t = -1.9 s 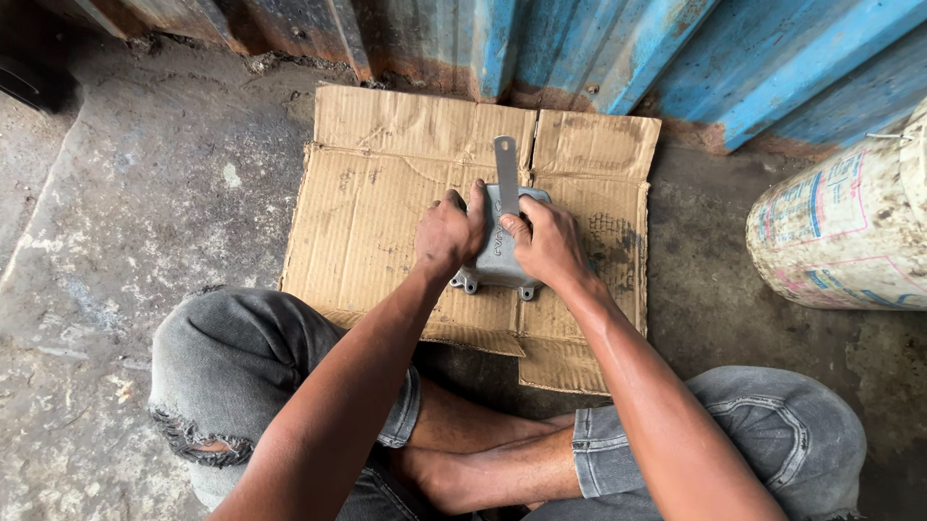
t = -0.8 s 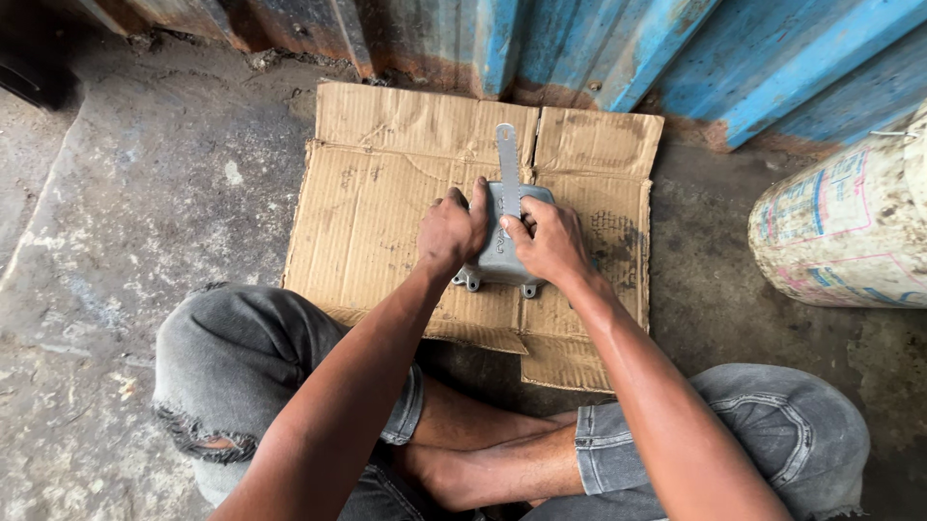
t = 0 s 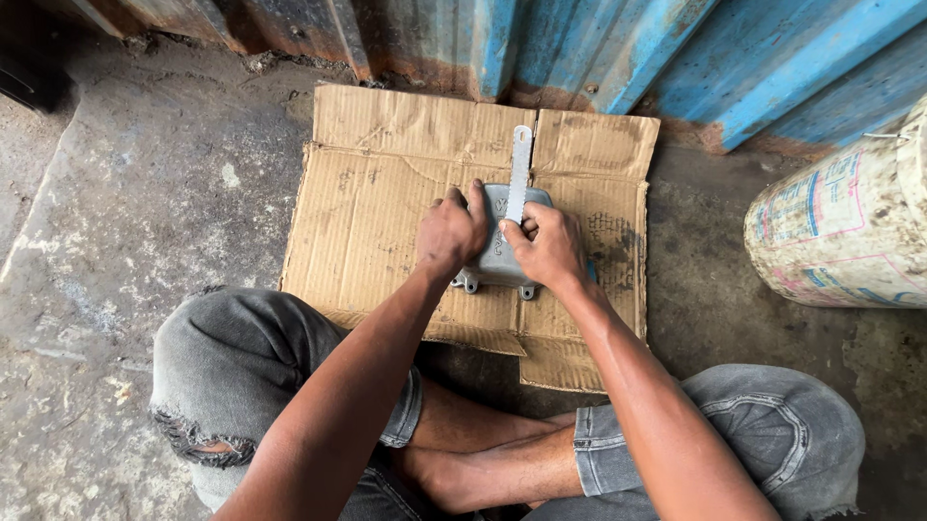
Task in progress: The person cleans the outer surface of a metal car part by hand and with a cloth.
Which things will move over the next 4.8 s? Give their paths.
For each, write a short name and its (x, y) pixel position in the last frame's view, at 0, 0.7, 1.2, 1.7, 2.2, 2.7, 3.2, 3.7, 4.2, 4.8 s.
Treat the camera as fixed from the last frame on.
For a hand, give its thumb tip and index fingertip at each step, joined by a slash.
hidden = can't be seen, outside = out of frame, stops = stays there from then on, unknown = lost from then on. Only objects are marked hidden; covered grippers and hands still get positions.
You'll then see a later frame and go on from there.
flat steel hacksaw blade: (519, 175) (556, 194) (567, 165) (547, 194) (539, 191) (533, 197) (524, 195) (519, 196) (520, 191) (515, 173)
left hand: (478, 185)/(460, 207) (461, 196)/(441, 197) (459, 257)/(442, 263) (508, 198)/(509, 183) (501, 198)/(497, 185) (490, 208)/(480, 192) (497, 216)/(478, 190) (486, 314)/(498, 191) (492, 304)/(503, 191) (501, 281)/(484, 173)
right hand: (504, 225)/(521, 233) (524, 231)/(534, 230) (532, 193)/(533, 192) (518, 232)/(529, 228) (515, 229)/(525, 221) (512, 240)/(523, 240) (507, 237)/(518, 233) (505, 241)/(517, 242) (503, 235)/(515, 233) (501, 222)/(512, 222)

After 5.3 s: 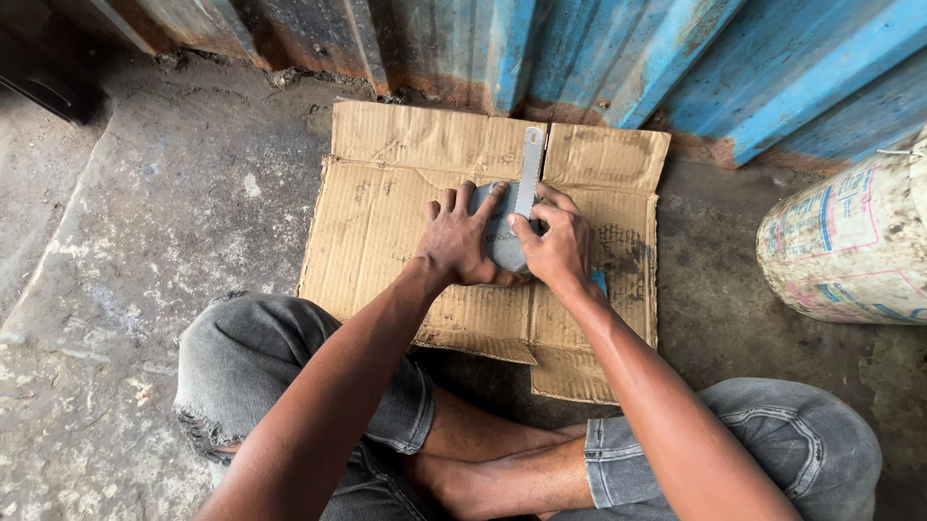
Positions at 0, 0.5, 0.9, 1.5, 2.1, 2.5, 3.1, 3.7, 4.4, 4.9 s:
flat steel hacksaw blade: (529, 177) (522, 183) (514, 182) (523, 173) (515, 172) (512, 190) (492, 214) (498, 213) stops
right hand: (515, 224)/(530, 225) (511, 228)/(530, 232) (509, 229)/(525, 224) (515, 218)/(528, 231) (511, 221)/(525, 224) (523, 223)/(519, 219) (535, 222)/(509, 207) (538, 222)/(514, 211) (525, 225)/(514, 216) (522, 222)/(513, 220)

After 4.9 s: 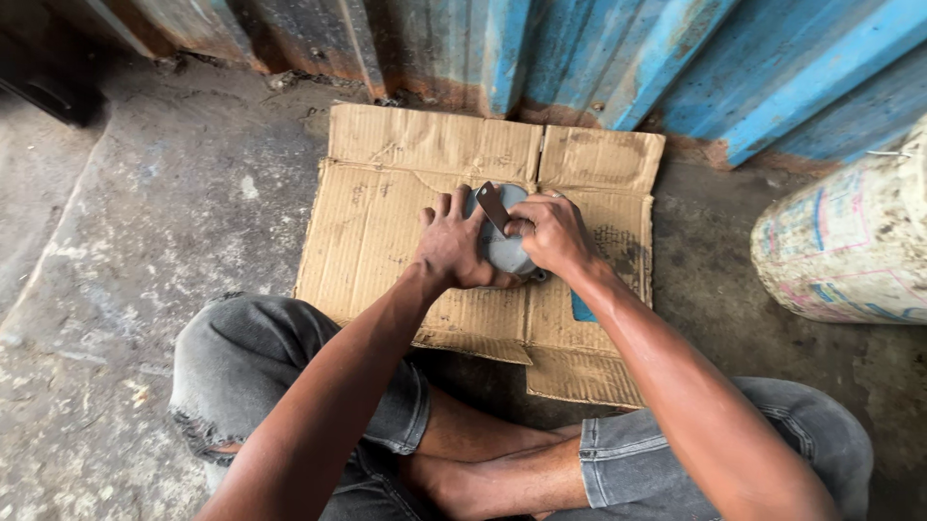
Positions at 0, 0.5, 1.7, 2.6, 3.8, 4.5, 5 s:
flat steel hacksaw blade: (495, 210) (504, 203) (515, 192) (529, 171) (535, 173) (546, 184) (562, 181)
left hand: (513, 289)/(494, 189) (512, 289)/(485, 193) (515, 289)/(490, 187) (514, 288)/(490, 185) (515, 288)/(490, 185) (514, 286)/(484, 184) (528, 281)/(469, 196)
right hand: (520, 224)/(512, 222) (520, 225)/(517, 216) (524, 222)/(523, 218) (520, 213)/(525, 212) (526, 222)/(531, 219) (526, 230)/(535, 235) (530, 217)/(540, 225)

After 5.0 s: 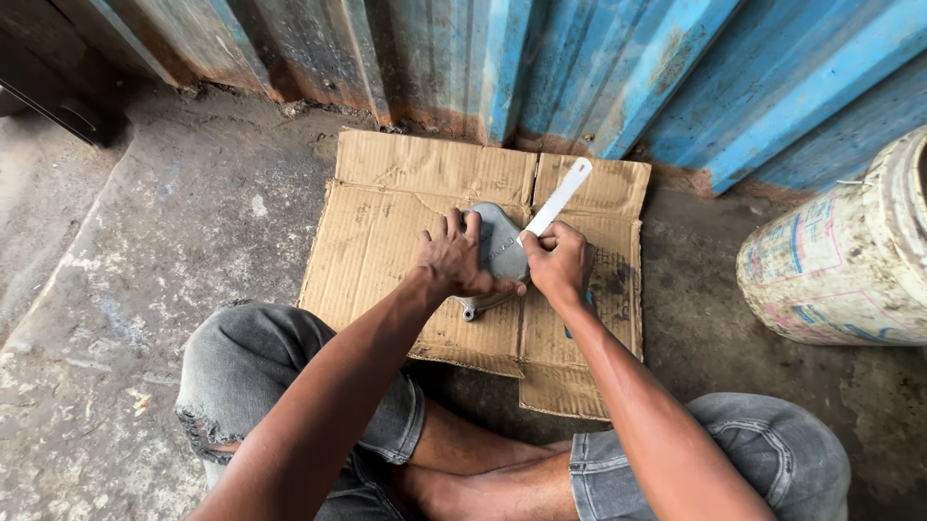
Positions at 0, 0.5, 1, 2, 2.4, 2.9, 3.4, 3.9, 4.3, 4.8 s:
left hand: (522, 294)/(467, 214) (518, 298)/(470, 216) (517, 295)/(470, 212) (507, 298)/(475, 215) (502, 308)/(483, 221) stops
right hand: (525, 234)/(534, 242) (521, 239)/(529, 239) (521, 237)/(525, 237) (518, 226)/(526, 224) (512, 247)/(521, 239) (512, 248)/(525, 238) (512, 244)/(525, 233) (513, 250)/(522, 241) stops

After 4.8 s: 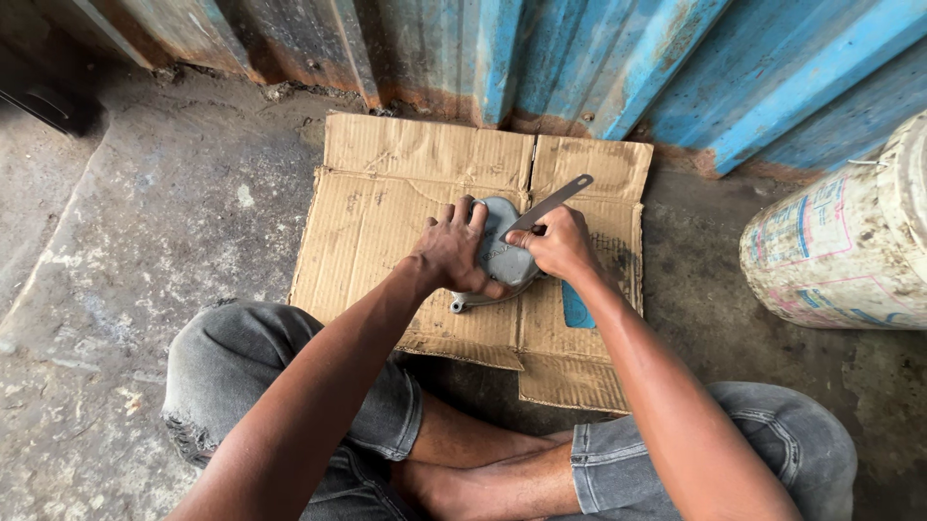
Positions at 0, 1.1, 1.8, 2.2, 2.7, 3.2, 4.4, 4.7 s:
flat steel hacksaw blade: (549, 205) (539, 218) (543, 203) (536, 191) (518, 186) (520, 187) (502, 187) (499, 187)
left hand: (503, 299)/(479, 211) (509, 301)/(478, 209) (506, 289)/(473, 207) (515, 273)/(464, 198) stops

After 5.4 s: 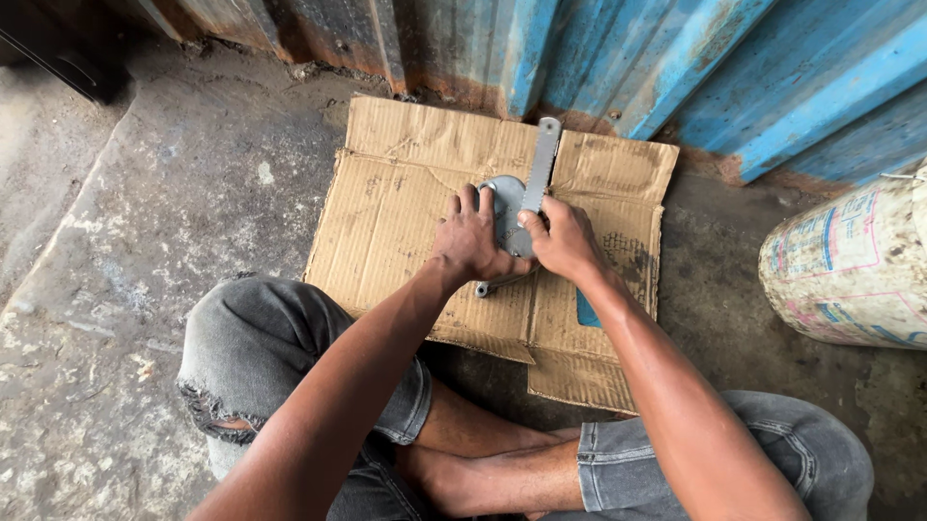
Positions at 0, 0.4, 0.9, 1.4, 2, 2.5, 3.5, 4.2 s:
flat steel hacksaw blade: (540, 169) (513, 182) (538, 169) (526, 181) (521, 175) (518, 194) (520, 205) (523, 197)

